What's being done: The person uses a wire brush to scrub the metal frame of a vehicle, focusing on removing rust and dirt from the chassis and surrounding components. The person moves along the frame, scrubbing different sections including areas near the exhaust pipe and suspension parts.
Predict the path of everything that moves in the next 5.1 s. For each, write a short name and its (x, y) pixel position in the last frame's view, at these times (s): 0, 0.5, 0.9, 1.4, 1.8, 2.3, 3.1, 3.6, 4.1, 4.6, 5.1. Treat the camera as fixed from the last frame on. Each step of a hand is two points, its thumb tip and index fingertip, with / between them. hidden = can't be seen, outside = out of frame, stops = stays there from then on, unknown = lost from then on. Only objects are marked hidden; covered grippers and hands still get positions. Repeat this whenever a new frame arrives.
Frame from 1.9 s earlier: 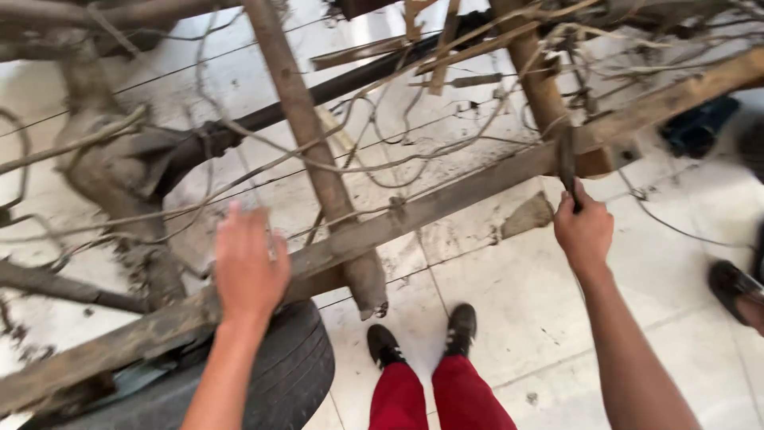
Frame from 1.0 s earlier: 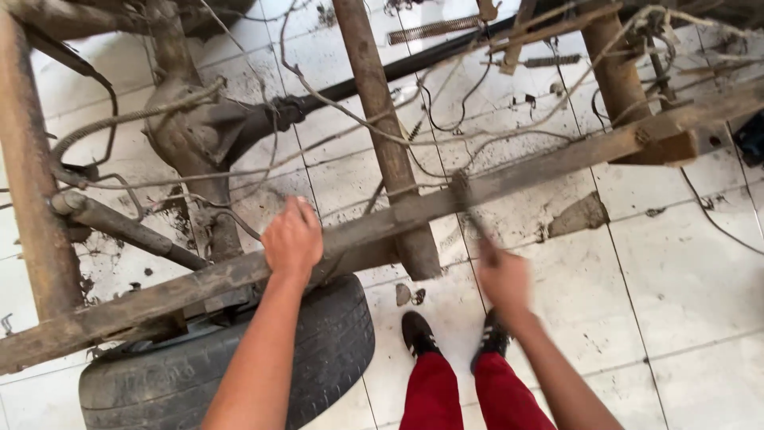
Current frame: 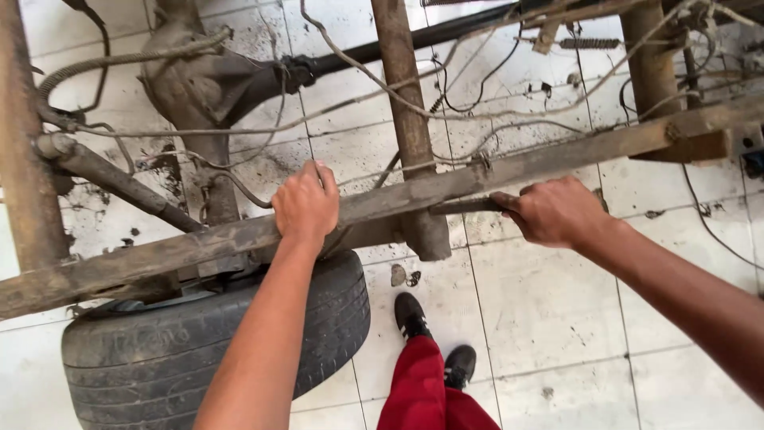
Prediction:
black wire brush: (480, 204) (492, 207) (462, 267) (467, 211) (449, 228) (449, 233) (448, 225) (461, 213) (418, 227) (429, 224) (439, 226)
left hand: (319, 160)/(318, 177) (318, 156)/(318, 169) (318, 160)/(314, 172) (330, 159)/(326, 175) (341, 168)/(337, 175) (344, 170)/(339, 175) (348, 162)/(341, 180) (340, 165)/(336, 183) (336, 166)/(334, 186) (346, 170)/(335, 180) (356, 178)/(348, 190)
right hand: (507, 206)/(502, 204) (513, 220)/(499, 204) (480, 292)/(467, 266) (453, 225)/(452, 225) (461, 236)/(458, 229) (464, 230)/(450, 239) (442, 241)/(434, 238) (452, 221)/(457, 218) (391, 238)/(419, 232) (406, 235)/(413, 232) (421, 239)/(434, 232)

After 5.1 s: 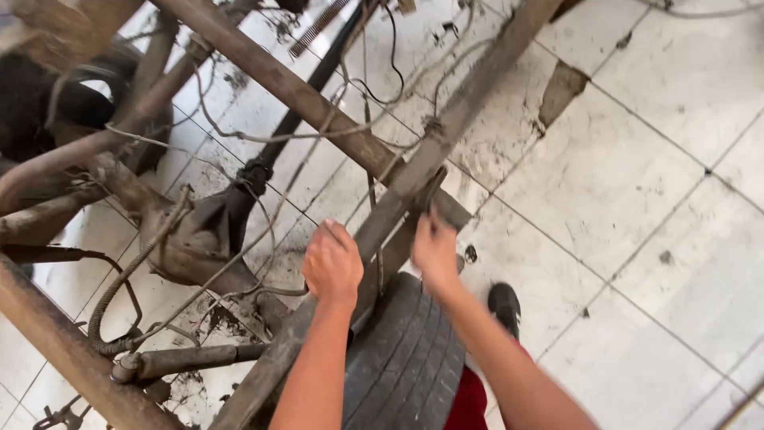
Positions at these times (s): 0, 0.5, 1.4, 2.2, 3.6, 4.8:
black wire brush: (430, 198) (434, 186) (469, 206) (476, 194) (448, 232) (425, 216)
left hand: (331, 220)/(336, 233) (333, 219)/(338, 241) (338, 208)/(341, 227) (338, 214)/(342, 226) (328, 221)/(336, 240) (346, 209)/(335, 219)
right hand: (424, 220)/(431, 206) (431, 206)/(438, 194) (483, 225)/(479, 214) (486, 206)/(493, 214) (466, 248)/(458, 258) (431, 245)/(430, 242)

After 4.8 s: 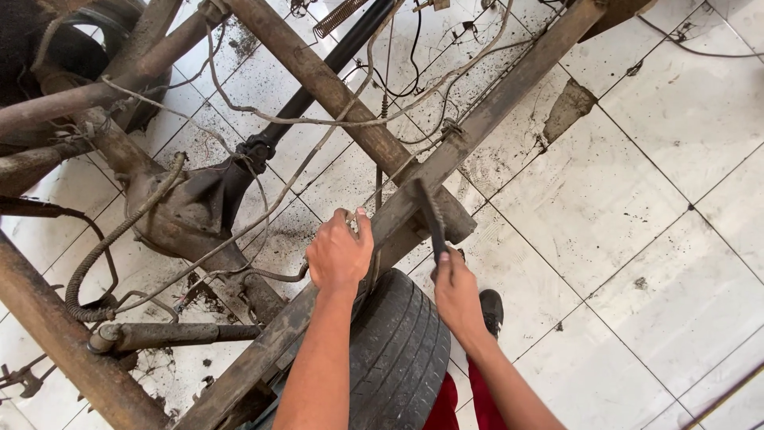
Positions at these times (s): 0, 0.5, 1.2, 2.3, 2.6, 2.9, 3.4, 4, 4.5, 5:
black wire brush: (434, 228) (452, 241) (465, 221) (454, 270) (435, 250) (435, 249) (443, 254) (439, 245) (442, 238) (420, 244)
right hand: (438, 258)/(436, 254) (461, 274)/(462, 261) (498, 242)/(472, 219) (468, 297)/(474, 283) (442, 281)/(446, 267) (436, 272)/(439, 265) (447, 280)/(452, 272) (440, 274)/(446, 263) (437, 269)/(443, 257) (420, 265)/(413, 270)

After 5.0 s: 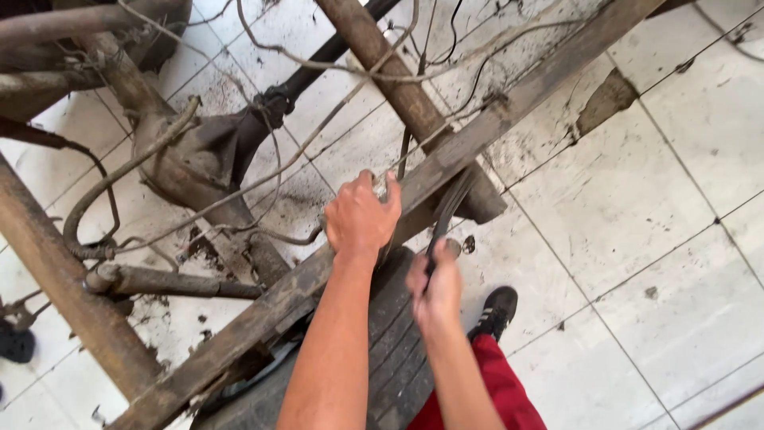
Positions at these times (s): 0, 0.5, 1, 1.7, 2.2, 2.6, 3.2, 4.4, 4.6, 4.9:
black wire brush: (443, 220) (464, 188) (504, 168) (530, 95) (508, 38) (413, 143) (427, 123) hidden hidden (429, 80)
left hand: (390, 174)/(368, 183) (373, 178)/(366, 179) (371, 181)/(367, 185) (384, 175)/(372, 177) (392, 174)/(382, 176) (390, 172)/(381, 174) (389, 179)/(380, 180) (394, 201)/(379, 201) (394, 198)/(378, 196) (406, 202)/(394, 202)
right hand: (439, 242)/(430, 247) (477, 225)/(485, 208) (517, 175)/(514, 179) (554, 109)/(544, 86) (528, 42)/(499, 40) (432, 128)/(418, 130) (437, 98)/(423, 95) (434, 69)/(440, 65) (452, 96)/(462, 89) (438, 81)/(412, 81)

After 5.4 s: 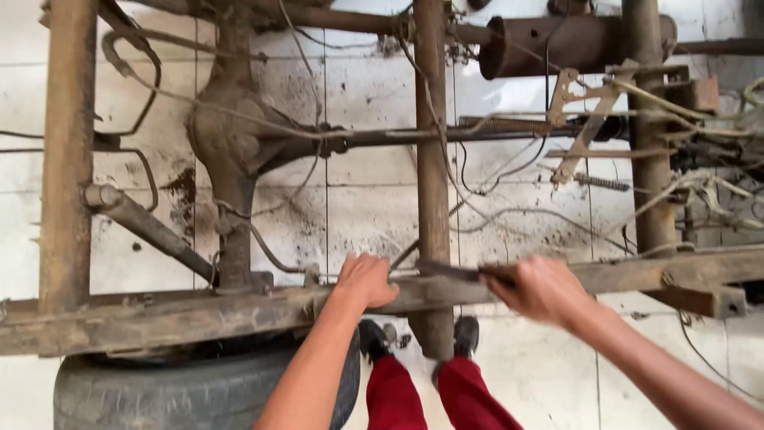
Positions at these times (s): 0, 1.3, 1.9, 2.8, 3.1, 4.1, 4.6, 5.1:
black wire brush: (468, 275) (475, 252) (422, 261) (436, 252) (423, 259) (467, 274) (456, 269) (414, 260)
left hand: (393, 289)/(381, 273) (367, 272)/(347, 262) (354, 273)/(336, 257) (359, 272)/(340, 253) (356, 276)/(338, 258) (357, 264)/(339, 260) (358, 262)/(339, 255) (358, 258)/(339, 251)
right hand: (487, 281)/(482, 271) (502, 262)/(482, 241) (443, 257)/(432, 253) (445, 241)/(454, 244) (434, 253)/(443, 255) (478, 285)/(464, 264) (483, 280)/(467, 261) (435, 271)/(432, 259)

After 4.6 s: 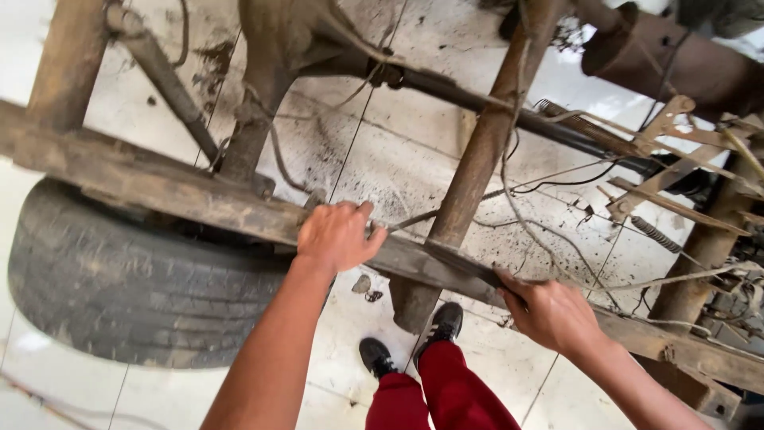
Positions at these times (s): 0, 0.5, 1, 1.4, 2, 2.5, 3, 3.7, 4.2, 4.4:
black wire brush: (480, 271) (438, 247) (456, 257) (479, 263) (474, 271) (415, 295) (552, 325) (512, 338) (518, 354) (641, 415)
left hand: (382, 229)/(363, 214) (383, 225)/(363, 211) (385, 226)/(366, 218) (390, 225)/(369, 210) (388, 226)/(369, 213) (387, 223)/(370, 212) (393, 225)/(376, 217) (406, 229)/(392, 217) (387, 234)/(370, 219) (370, 242)/(356, 221)
right hand: (507, 293)/(494, 267) (456, 265)/(455, 252) (479, 278)/(470, 254) (496, 278)/(490, 257) (494, 295)/(489, 270) (436, 327)/(438, 300) (550, 350)/(536, 369) (507, 358)/(516, 336) (517, 390)/(532, 375) (615, 425)/(622, 420)

